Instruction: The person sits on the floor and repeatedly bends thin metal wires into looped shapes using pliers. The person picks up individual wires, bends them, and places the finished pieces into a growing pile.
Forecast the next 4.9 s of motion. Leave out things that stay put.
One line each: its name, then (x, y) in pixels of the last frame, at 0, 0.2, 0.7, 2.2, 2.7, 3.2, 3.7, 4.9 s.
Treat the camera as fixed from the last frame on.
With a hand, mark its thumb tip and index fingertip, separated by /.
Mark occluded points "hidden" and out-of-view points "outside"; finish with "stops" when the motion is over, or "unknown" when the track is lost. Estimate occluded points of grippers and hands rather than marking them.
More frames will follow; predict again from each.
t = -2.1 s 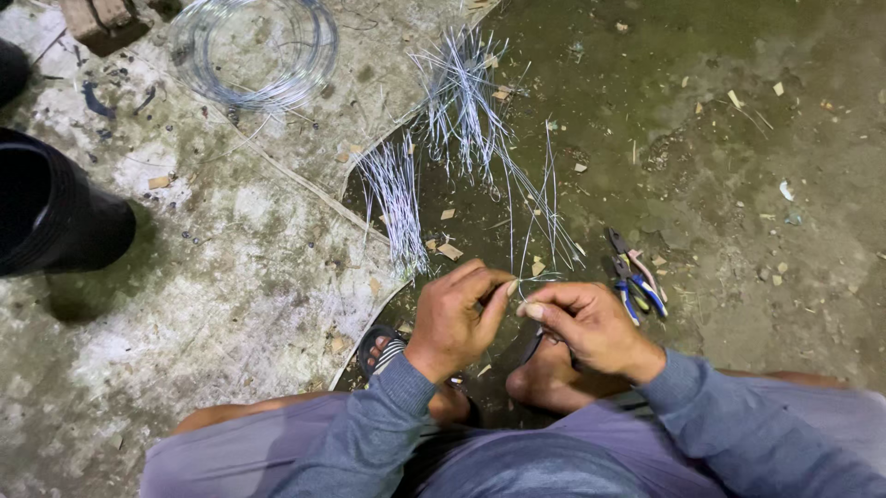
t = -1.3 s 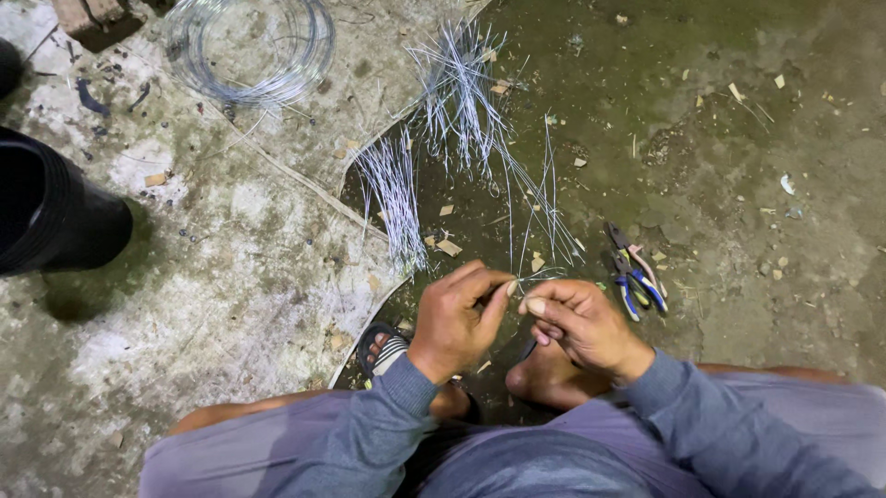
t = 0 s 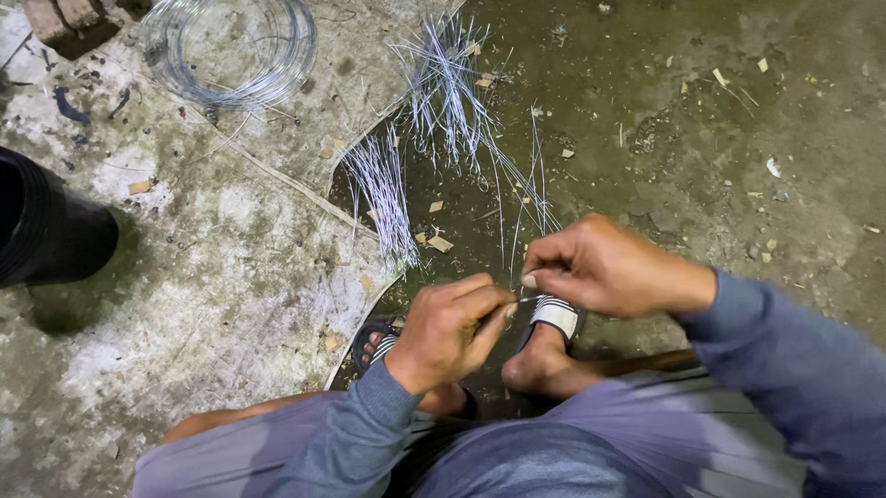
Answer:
blue and white handled pliers: (621, 271) (621, 271) (621, 271) (621, 271) (614, 272) (556, 245) (494, 253) (398, 342)
thin wire strands with looped end: (521, 300) (522, 303) (503, 275) (473, 231) (456, 228) (431, 228) (489, 249) (479, 224)
left hand: (512, 310)/(508, 304) (510, 313)/(510, 306) (485, 291)/(492, 277) (471, 251)/(481, 240) (462, 238)/(460, 232) (422, 228)/(432, 220) (480, 282)/(481, 257) (468, 278)/(475, 260)
right hand: (539, 287)/(534, 286) (532, 293)/(524, 298) (518, 289)/(512, 301) (614, 292)/(644, 271) (616, 295)/(633, 295) (579, 261)/(571, 258) (511, 244)/(525, 258) (536, 277)/(534, 257)

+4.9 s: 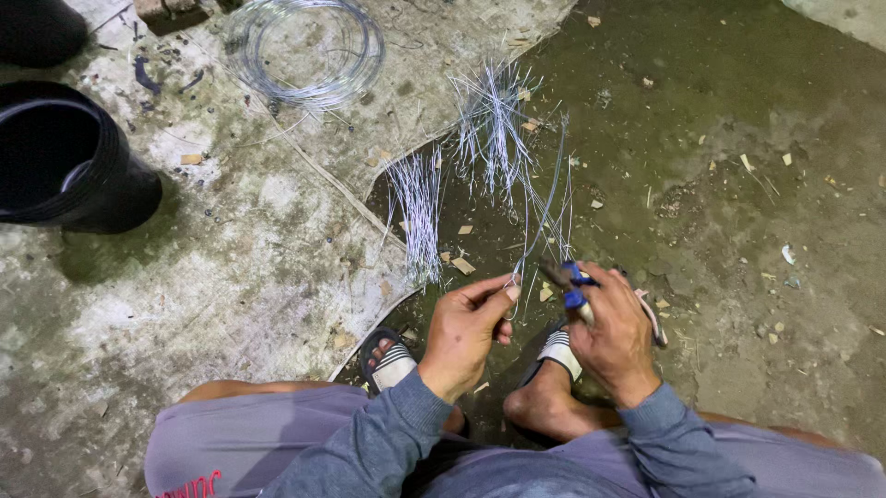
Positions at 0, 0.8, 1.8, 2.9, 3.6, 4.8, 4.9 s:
blue and white handled pliers: (572, 286) (558, 297) (559, 307) (558, 327) (557, 324) (557, 312) (568, 302)
thin wire strands with looped end: (532, 246) (543, 255) (554, 212) (592, 228) (584, 242) (584, 244) (580, 251)
left hand: (514, 292)/(520, 279) (527, 305)/(528, 302) (509, 292)/(509, 276) (518, 295)/(516, 291) stops
right hand: (574, 304)/(577, 285) (569, 317)/(571, 292) (550, 326)/(543, 319) (549, 349)/(559, 345) (545, 340)/(548, 328) (547, 332)/(548, 319) (556, 314)/(568, 321)

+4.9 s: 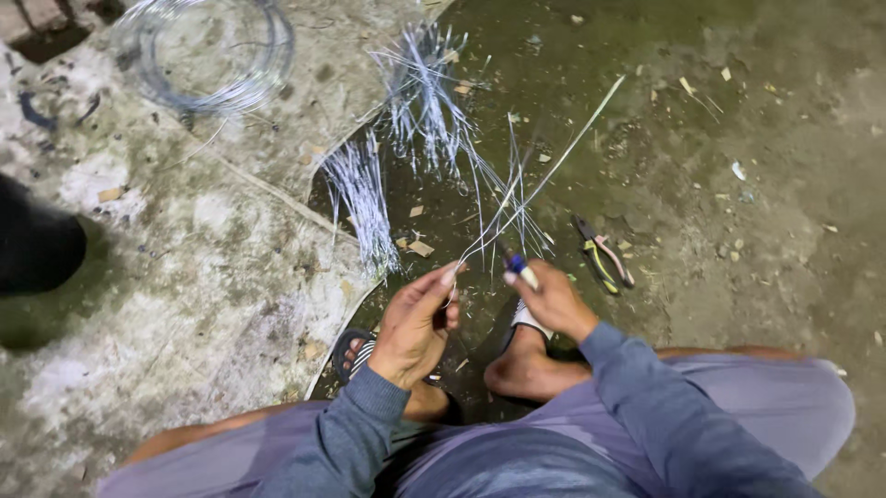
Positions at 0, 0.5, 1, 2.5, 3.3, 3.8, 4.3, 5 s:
blue and white handled pliers: (516, 266) (582, 258) (573, 272) stops
thin wire strands with looped end: (512, 214) (496, 208) (511, 248) (448, 152) hidden hidden hidden hidden
left hand: (446, 282)/(461, 271) (454, 281)/(456, 274) (470, 290)/(481, 297) (338, 287)/(328, 278) (332, 287)/(328, 282) (293, 265)/(287, 272) (260, 105)/(258, 113) (348, 287)/(346, 283)
right hand: (509, 279)/(523, 283) (575, 275)/(599, 259) (482, 278)/(475, 282) (473, 173)/(475, 169) (475, 303)/(479, 306) (500, 332)/(501, 320) (527, 333)/(517, 308) (530, 362)/(512, 354)

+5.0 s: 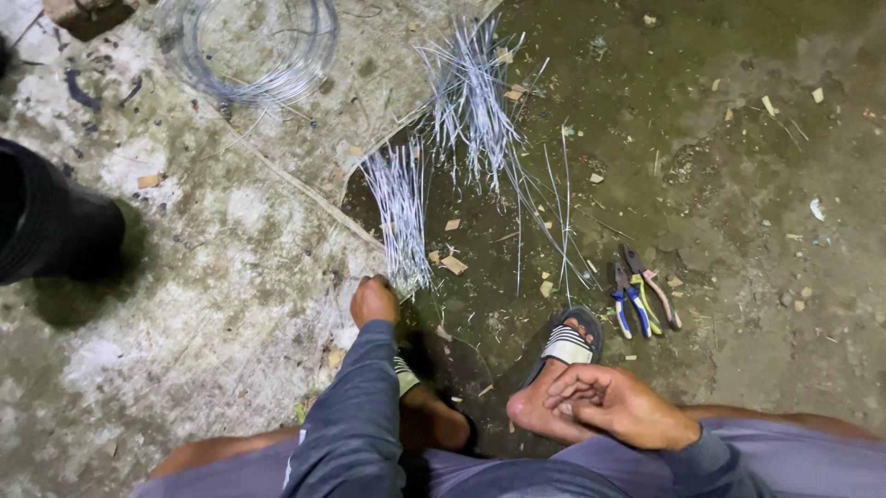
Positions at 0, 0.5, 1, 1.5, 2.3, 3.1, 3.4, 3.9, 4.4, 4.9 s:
thin wire strands with looped end: hidden hidden (365, 268) (392, 308) (480, 293) (500, 279) (500, 281) (533, 248) (545, 244) (547, 242)
left hand: (386, 290)/(385, 285) (386, 288)/(389, 288) (342, 277)/(345, 266) (384, 315)/(377, 297) (464, 322)/(476, 288) (484, 304)/(511, 304) (493, 299)/(516, 298) (487, 320)/(515, 322) (493, 315)/(520, 325) (497, 310)/(516, 332)
right hand: (574, 411)/(555, 399) (560, 386)/(550, 380) (519, 353)/(511, 341) (438, 335)/(429, 314) (498, 269)/(485, 261) (520, 241)/(516, 238) (513, 245)/(511, 242) (601, 122)/(607, 127) (637, 107)/(639, 120) (640, 101)/(636, 110)

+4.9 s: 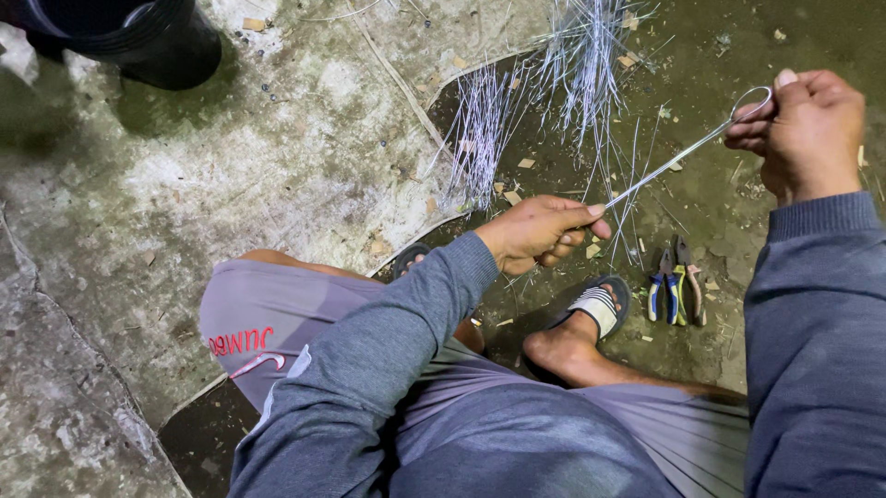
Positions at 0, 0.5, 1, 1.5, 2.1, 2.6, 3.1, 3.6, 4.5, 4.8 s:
thin wire strands with looped end: (653, 174) (657, 174) (665, 181) (647, 196) (642, 215) (644, 211) (630, 219) (640, 246) (623, 242) (634, 241)
left hand: (597, 210)/(603, 238) (596, 212)/(591, 240) (587, 215)/(576, 244) (635, 207)/(627, 214) (627, 226)/(645, 205) (626, 218)/(629, 209) (620, 220)/(621, 211) (623, 251)/(631, 246) (615, 243)/(622, 236) (618, 246)/(628, 234)
right hand: (789, 75)/(779, 84) (803, 68)/(777, 87) (773, 129)/(757, 133) (664, 193)/(653, 192) (648, 216)/(642, 224) (692, 210)/(714, 191) (619, 250)/(625, 232) (651, 224)/(637, 223) (611, 270)/(595, 272) (648, 275)/(633, 272)

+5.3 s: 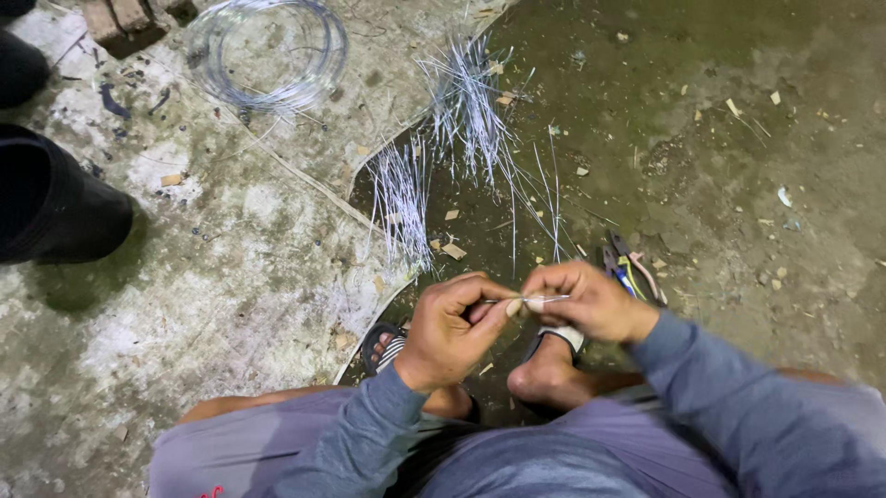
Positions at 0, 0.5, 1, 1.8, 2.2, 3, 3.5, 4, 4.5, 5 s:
blue and white handled pliers: (617, 273) (617, 273) (617, 273) (617, 273) (617, 273) (617, 273) (617, 273) (617, 273) (617, 273) (603, 288)
thin wire strands with looped end: (522, 297) (525, 294) (519, 294) (526, 312) (505, 284) (509, 281) (512, 280) (520, 302) (475, 269) (484, 245)
left hand: (511, 308)/(514, 299) (509, 310)/(513, 298) (504, 300)/(505, 290) (510, 320)/(509, 313) (492, 294)/(489, 290) (491, 299)/(499, 278) (501, 296)/(499, 286) (487, 288)/(482, 272) (477, 300)/(480, 299) (491, 301)/(490, 289)
right hand: (528, 303)/(519, 314) (546, 309)/(544, 298) (530, 317)/(520, 324) (532, 305)/(525, 314) (531, 307)/(521, 278) (516, 297)/(510, 301) (557, 252)/(546, 266) (543, 302)/(538, 295) (519, 308)/(530, 282) (596, 317)/(625, 297)

